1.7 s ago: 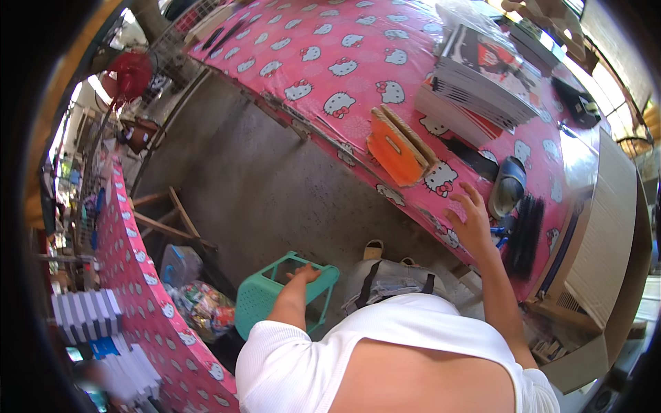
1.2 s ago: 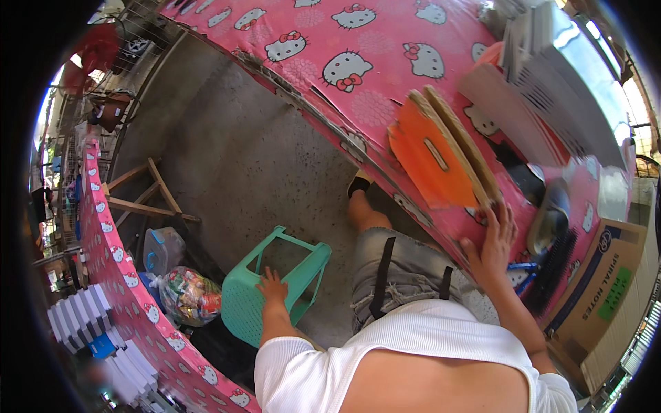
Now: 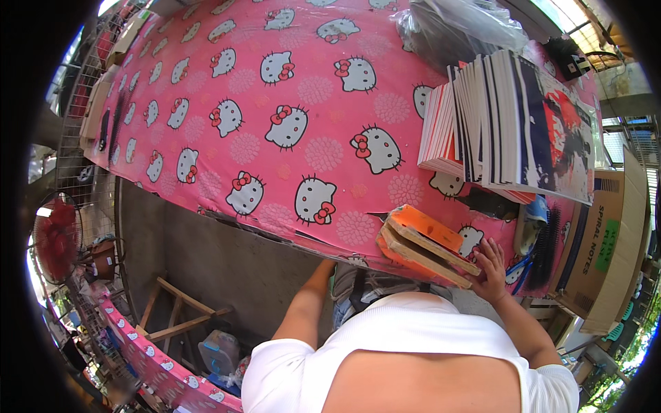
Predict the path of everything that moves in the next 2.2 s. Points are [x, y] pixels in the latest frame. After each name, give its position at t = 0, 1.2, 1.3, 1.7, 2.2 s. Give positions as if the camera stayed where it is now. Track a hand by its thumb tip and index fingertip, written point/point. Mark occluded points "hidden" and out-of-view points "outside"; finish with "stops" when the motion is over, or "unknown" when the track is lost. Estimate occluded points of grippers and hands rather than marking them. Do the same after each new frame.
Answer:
orange wooden notebook holder: [426, 245] [431, 282] stops
red, white and navy notebook: [553, 129] [538, 122] [537, 123] [502, 220] [431, 262]
left hand: [351, 239]/[346, 238] [459, 230]/[465, 190] [457, 218]/[473, 190] [447, 241]/[461, 229] [393, 266]/[391, 262]
right hand: [465, 274]/[477, 251] [536, 168]/[542, 144] [538, 166]/[545, 141] [481, 249]/[496, 242] [458, 262]/[469, 256]

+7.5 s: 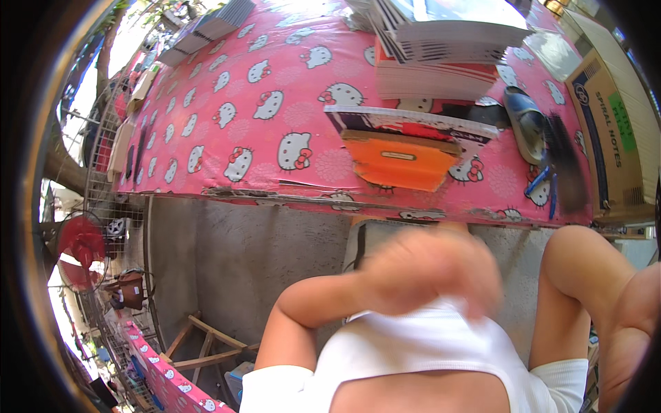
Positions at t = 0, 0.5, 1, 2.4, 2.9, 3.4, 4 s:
orange wooden notebook holder: [399, 160] [399, 160] [399, 160] [399, 160] [399, 160] [399, 160] [423, 162]
left hand: [433, 240]/[447, 302] [327, 155]/[336, 195] [322, 194]/[337, 213] [337, 255]/[333, 248] [348, 258]/[347, 251] [414, 132]/[414, 100] [369, 135]/[323, 110]

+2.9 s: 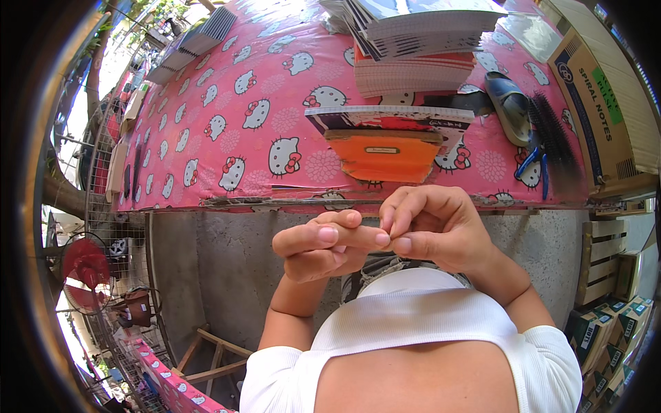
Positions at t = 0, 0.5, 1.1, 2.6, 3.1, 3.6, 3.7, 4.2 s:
orange wooden notebook holder: [383, 155] [383, 155] [394, 152] [350, 165] stops
red, white and navy notebook: [390, 120] [390, 120] [396, 117] [399, 138] stops
black spiral binding coil: hidden hidden hidden [503, 149] [498, 148] [495, 150] [496, 151] [503, 170]
left hand: [335, 251]/[327, 241] [390, 126]/[386, 94] [349, 133]/[305, 114] [446, 148]/[441, 137] [447, 144]/[438, 129] [440, 150]/[438, 135] [439, 150]/[437, 135] [441, 158]/[431, 137]
right hand: [399, 250]/[394, 234] [418, 19]/outside [442, 152]/[459, 107] [485, 150]/[487, 129] [474, 148]/[471, 140] [462, 149]/[469, 134] [460, 147]/[467, 137] [505, 114]/[522, 102]

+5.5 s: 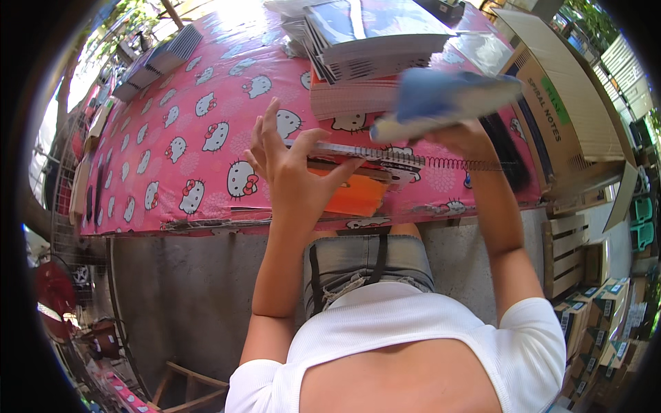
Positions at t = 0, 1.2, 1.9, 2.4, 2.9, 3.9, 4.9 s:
red, white and navy notebook: [349, 156] [360, 156] [313, 157] [314, 159] [229, 157] hidden [240, 169]
red, white and navy notebook: [377, 21] [377, 21] [377, 21] [377, 21] [377, 21] [354, 129] [377, 151]
blue slide sandal: [444, 103] [357, 112] [423, 143] stops
blue-handled pliers: [491, 169] [491, 169] [468, 178] [393, 229] [475, 164] [508, 171] [508, 171]
black spiral binding coil: [434, 162] [376, 148] [367, 159] [367, 159] [197, 157] hidden [212, 176]
left hand: [350, 161]/[325, 137] [291, 152]/[282, 133] [356, 209]/[347, 199] [354, 213]/[349, 208] [192, 198]/[191, 213] [291, 135]/[286, 128] [383, 153]/[347, 92]
right hand: [409, 136]/[397, 105] [381, 132]/[382, 95] [465, 180]/[474, 168] [390, 244]/[388, 208] [470, 162]/[482, 150] [428, 149]/[437, 131] [484, 124]/[490, 120]

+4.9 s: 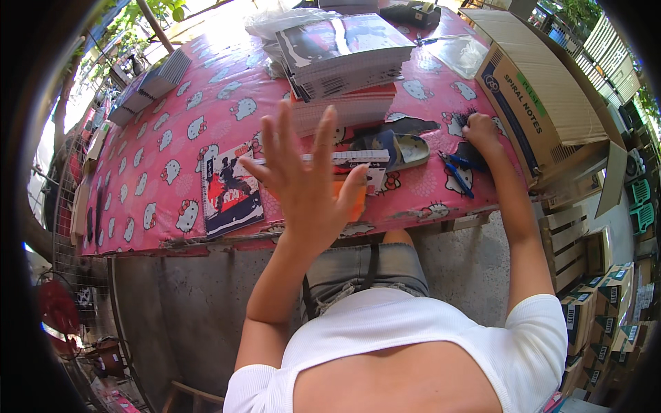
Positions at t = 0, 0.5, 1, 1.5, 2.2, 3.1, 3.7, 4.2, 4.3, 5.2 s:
red, white and navy notebook: [346, 162] [316, 165] [317, 166] [317, 169] [327, 171] [324, 169] [336, 169] [238, 159] [274, 137] [291, 167]
blue slide sandal: [393, 151] [393, 151] [393, 151] [393, 151] [393, 148] [381, 120] [337, 103] [377, 151] stops
blue-handled pliers: [455, 170] [455, 170] [455, 170] [455, 170] [455, 170] [455, 170] [455, 170] [455, 170] [439, 171] [385, 190]
black spiral binding coil: hidden [421, 158] [416, 148] [410, 161] [415, 178] [385, 172] [346, 161] [262, 141] [296, 130] [329, 163]
left hand: [355, 164]/[313, 111] [369, 157]/[363, 147] [371, 160]/[364, 150] [366, 167]/[355, 157] [368, 176]/[355, 165] [315, 168]/[283, 148] [286, 167]/[266, 147] [256, 188]/[238, 176] [283, 225]/[274, 210] [290, 194]/[283, 192]
right hand: [464, 127]/[470, 122] [405, 162]/[404, 145] [398, 155]/[397, 140] [394, 164]/[396, 144] [417, 160]/[412, 134] [372, 146]/[355, 113] [331, 140]/[315, 110] [437, 169]/[448, 147] [448, 176]/[462, 156] [410, 195]/[411, 180]

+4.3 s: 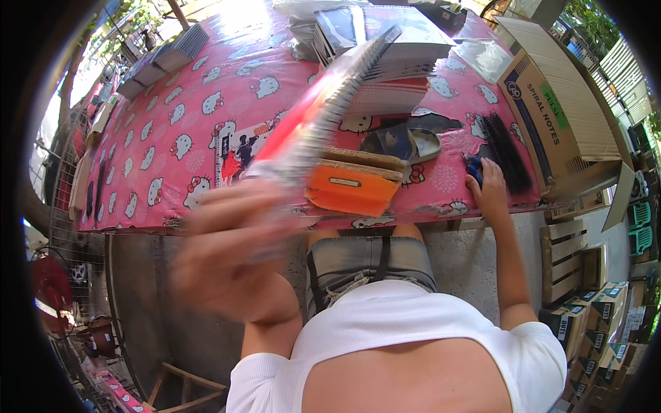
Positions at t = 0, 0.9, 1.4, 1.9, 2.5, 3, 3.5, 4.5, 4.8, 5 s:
red, white and navy notebook: [315, 116] [319, 151] [217, 189] [237, 179] stops
red, white and navy notebook: [398, 27] [398, 27] [398, 27] [353, 137] [352, 160] stops
blue slide sandal: [402, 145] [402, 145] [402, 145] [402, 145] [402, 145] [402, 145] [402, 145] [398, 135] [423, 134] [407, 127]
blue-handled pliers: [474, 169] [434, 183] [463, 172] stops
black spiral binding coil: [336, 112] [357, 151] [241, 185] [254, 178] [271, 170] stops
black spiral binding coil: hidden hidden hidden hidden hidden [465, 172] [449, 169] [448, 175] [436, 170] [421, 162]
left hand: [322, 212]/[317, 195] [319, 179]/[313, 176] [236, 97]/[224, 80] [288, 126]/[291, 113] [399, 170]/[399, 123] [406, 169]/[403, 153] [410, 167]/[405, 152] [394, 168]/[382, 151] [394, 171]/[380, 157] [388, 167]/[372, 145]
right hand: [464, 175]/[479, 156] [433, 190]/[434, 175] [390, 57]/[392, 34] [407, 159]/[407, 138] [454, 149]/[459, 138] [455, 157]/[451, 142] [438, 173]/[439, 157] [426, 151]/[426, 134] [440, 146]/[439, 129] [426, 149]/[418, 122]

